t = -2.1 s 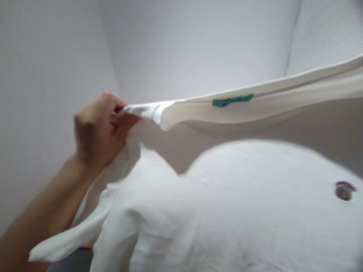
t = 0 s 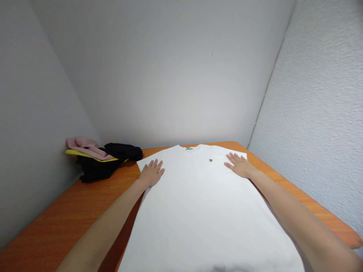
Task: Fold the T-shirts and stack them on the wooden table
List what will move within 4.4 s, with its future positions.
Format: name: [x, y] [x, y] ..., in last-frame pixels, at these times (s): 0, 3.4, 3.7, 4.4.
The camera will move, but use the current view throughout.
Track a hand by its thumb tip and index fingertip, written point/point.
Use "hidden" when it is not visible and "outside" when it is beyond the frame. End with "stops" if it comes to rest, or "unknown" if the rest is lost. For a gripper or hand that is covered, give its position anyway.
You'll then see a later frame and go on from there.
white T-shirt: [204, 202] [189, 201] [186, 202] [178, 186]
right hand: [225, 163]/[228, 155] [152, 143]/[156, 141] [166, 159]/[169, 155] [165, 165]/[173, 155]

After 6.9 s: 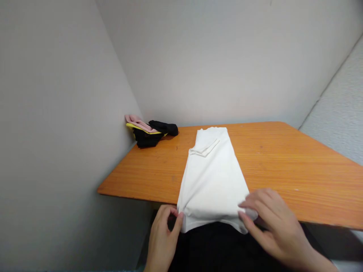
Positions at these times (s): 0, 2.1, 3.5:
white T-shirt: [212, 178] [219, 191] [204, 164]
left hand: [180, 214]/[178, 219] [167, 199]/[171, 190] [196, 154]/[194, 148]
right hand: [239, 212]/[238, 207] [284, 220]/[268, 211] [210, 157]/[216, 148]

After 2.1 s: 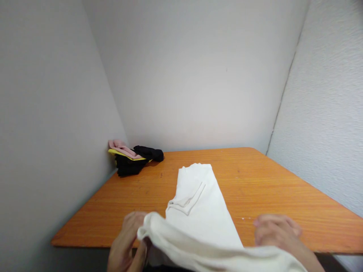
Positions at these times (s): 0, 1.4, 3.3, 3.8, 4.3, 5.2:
white T-shirt: [201, 219] [192, 190] [290, 252] stops
black T-shirt with round logo: [149, 153] [149, 153] [149, 153] [143, 165] [177, 233] outside
left hand: [148, 238]/[153, 225] [184, 179]/[182, 172] [180, 189]/[177, 183] [162, 165]/[161, 164] [147, 229]/[160, 225] outside
right hand: [271, 249]/[258, 241] [198, 182]/[203, 172] unknown

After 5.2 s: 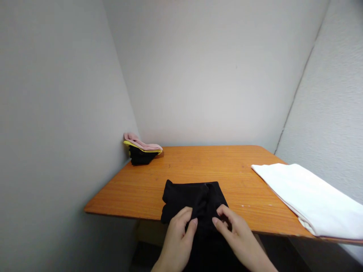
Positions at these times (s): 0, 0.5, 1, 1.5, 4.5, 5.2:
black T-shirt with round logo: [196, 208] [216, 197] [214, 207] [197, 207] [156, 213] [170, 220]
left hand: [196, 216]/[201, 218] [128, 162]/[133, 160] [141, 148]/[138, 145] [176, 189]/[172, 182] [140, 244]/[139, 249] [151, 191]/[148, 191]

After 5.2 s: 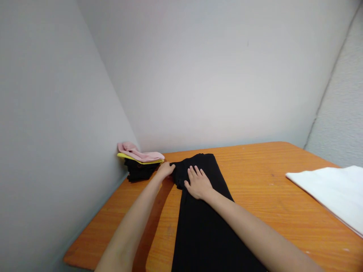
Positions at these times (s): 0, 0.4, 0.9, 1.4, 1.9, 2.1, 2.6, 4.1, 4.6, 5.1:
black T-shirt with round logo: [207, 218] [205, 214] [206, 226] [204, 231] [214, 256] [218, 240] [213, 240] outside stops
pink T-shirt: [138, 153] [138, 153] [138, 153] [138, 153] [138, 153] [138, 153] [138, 153] [123, 221] [126, 251] hidden
left hand: [176, 168]/[173, 168] [197, 168]/[194, 170] [202, 181]/[201, 172] outside outside [170, 227]/[172, 233] [213, 222]/[207, 222] [153, 226]/[153, 214] unknown
right hand: [185, 181]/[189, 170] [177, 207]/[184, 193] outside outside outside [259, 230]/[257, 236] [311, 231]/[315, 232] unknown

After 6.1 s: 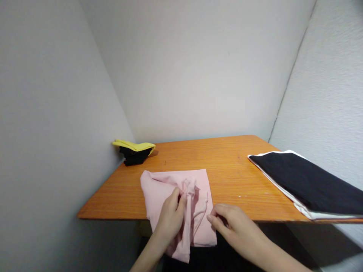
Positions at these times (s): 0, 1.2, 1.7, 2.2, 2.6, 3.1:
pink T-shirt: [180, 206] hidden hidden hidden hidden outside

